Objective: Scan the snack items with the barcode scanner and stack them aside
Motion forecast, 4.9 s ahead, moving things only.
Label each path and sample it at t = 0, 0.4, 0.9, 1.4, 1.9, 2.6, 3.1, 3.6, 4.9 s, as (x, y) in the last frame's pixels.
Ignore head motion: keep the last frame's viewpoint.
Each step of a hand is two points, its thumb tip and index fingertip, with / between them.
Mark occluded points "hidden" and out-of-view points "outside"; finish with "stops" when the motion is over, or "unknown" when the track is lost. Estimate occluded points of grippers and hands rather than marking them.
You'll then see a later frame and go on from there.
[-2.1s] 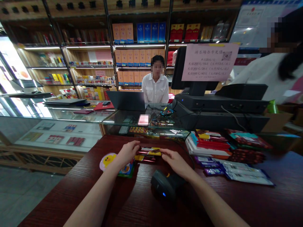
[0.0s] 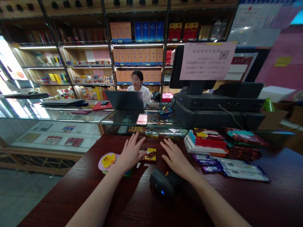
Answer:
yellow and red chocolate bar: (207, 132) (207, 132) (207, 132) (207, 132) (208, 133) (198, 134) (186, 134) (171, 140) (162, 147)
left hand: (144, 152)/(145, 138) (161, 149)/(165, 137) (188, 147)/(192, 134) (200, 145)/(197, 130) (205, 144)/(196, 131) unknown
right hand: (164, 156)/(160, 143) (187, 143)/(183, 134) (212, 138)/(212, 130) (214, 138)/(216, 131) (215, 138)/(218, 132) (214, 140)/(211, 132) (201, 139)/(198, 134) (185, 143)/(181, 140) (175, 142)/(173, 141)

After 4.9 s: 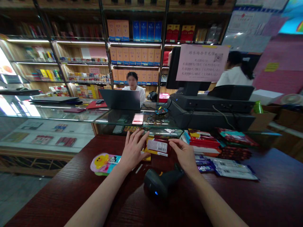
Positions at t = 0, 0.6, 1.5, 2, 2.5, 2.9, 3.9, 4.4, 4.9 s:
yellow and red chocolate bar: (157, 147) (152, 146) (138, 142) (138, 143) (137, 141) (136, 138) (136, 138) (137, 137) (145, 143)
black handheld barcode scanner: (162, 180) (162, 180) (162, 181) (161, 178) (160, 162) (160, 161) (160, 177) stops
left hand: (148, 152)/(149, 133) (143, 150)/(147, 136) (129, 147)/(133, 134) (129, 148)/(134, 136) (129, 146)/(133, 133) (127, 144)/(131, 131) (127, 144)/(129, 131) (128, 144)/(130, 131) (135, 147)/(140, 134)
right hand: (170, 142)/(168, 141) (169, 144)/(166, 138) (171, 189)/(159, 166) (172, 185)/(159, 173) (167, 171)/(160, 157) (167, 171)/(161, 158) (171, 186)/(160, 171) (170, 187)/(160, 172) (165, 151)/(161, 142)

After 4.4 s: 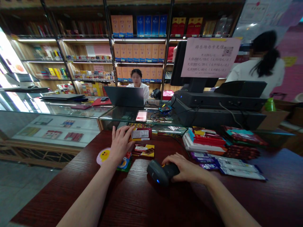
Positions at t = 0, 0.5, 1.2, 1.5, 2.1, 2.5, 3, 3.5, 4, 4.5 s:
yellow and red chocolate bar: (141, 134) (148, 140) (152, 141) (151, 141) (144, 147) stops
left hand: (132, 140)/(134, 127) (139, 143)/(143, 130) (140, 145)/(146, 130) (139, 142)/(141, 129) (131, 140)/(134, 136) (131, 142)/(132, 137) (130, 144)/(132, 138) (135, 151)/(133, 147) (133, 150)/(133, 147) (135, 148)/(133, 143)
right hand: (173, 182)/(163, 167) (168, 148)/(165, 139) (163, 148)/(161, 139) (162, 148)/(159, 138) (158, 152)/(154, 144) (157, 152)/(153, 143) (157, 153)/(154, 143) (158, 155)/(155, 152) (158, 156)/(154, 152) (162, 153)/(157, 147)

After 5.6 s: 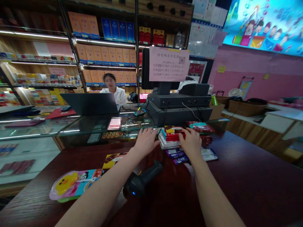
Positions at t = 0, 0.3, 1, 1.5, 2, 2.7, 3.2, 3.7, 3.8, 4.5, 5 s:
yellow and red chocolate bar: (174, 130) (174, 130) (169, 130) (170, 131) (164, 136) (158, 139) (146, 141) (134, 148) (132, 149) (131, 151) (130, 148)
left hand: (160, 141)/(159, 130) (169, 140)/(166, 129) (163, 140)/(161, 132) (164, 136)/(164, 133) (156, 138)/(154, 135) (151, 149)/(151, 132) (136, 149)/(138, 135) (121, 156)/(125, 141) (120, 158)/(124, 143) (121, 162)/(123, 144) (121, 153)/(121, 139)
right hand: (181, 133)/(182, 129) (181, 133)/(183, 128) (180, 132)/(180, 128) (180, 133)/(182, 130) (174, 135)/(175, 132) (167, 136)/(167, 130) (156, 147)/(155, 131) (145, 151)/(142, 137) (144, 153)/(140, 139) (142, 156)/(140, 145) (142, 143)/(141, 142)

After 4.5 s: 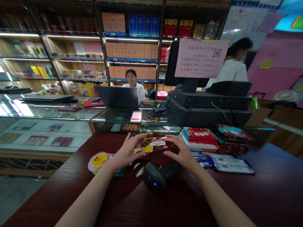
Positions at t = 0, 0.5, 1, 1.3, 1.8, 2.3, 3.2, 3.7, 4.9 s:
yellow and red chocolate bar: (154, 144) (154, 141) (154, 142) (152, 142) (142, 136) (138, 134) (135, 134) stops
black handheld barcode scanner: (160, 174) (160, 174) (160, 174) (160, 174) (160, 174) (160, 173) (158, 153) stops
left hand: (144, 153)/(147, 136) (145, 144)/(145, 131) (142, 144)/(151, 133) (141, 144)/(148, 131) (132, 142)/(136, 128) (129, 140)/(132, 126) (127, 141)/(130, 127) stops
right hand: (165, 151)/(163, 140) (166, 138)/(164, 137) (165, 137)/(161, 142) (166, 137)/(161, 140) (170, 166)/(162, 153) (170, 181)/(157, 168) (162, 161)/(158, 151) (162, 163)/(158, 151) (164, 162)/(159, 150)

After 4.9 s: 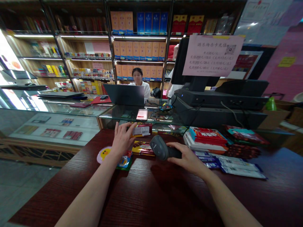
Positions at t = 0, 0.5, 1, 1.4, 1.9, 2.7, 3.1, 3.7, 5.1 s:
yellow and red chocolate bar: (141, 130) (141, 131) (144, 131) (156, 140) (154, 142) (145, 145) stops
black handheld barcode scanner: (165, 150) (163, 169) (163, 173) stops
left hand: (133, 137)/(136, 123) (133, 136)/(136, 123) (135, 137)/(138, 124) (146, 143)/(152, 131) (144, 143)/(149, 135) (131, 144)/(137, 140) (131, 143)/(135, 138) (134, 153)/(135, 140) (133, 151)/(135, 141)
right hand: (169, 159)/(165, 147) (172, 178)/(162, 163) (169, 168)/(162, 155) (169, 144)/(167, 136) (166, 143)/(164, 142) (163, 149)/(156, 138) (162, 155)/(154, 139) (159, 154)/(157, 146) (160, 153)/(156, 148)

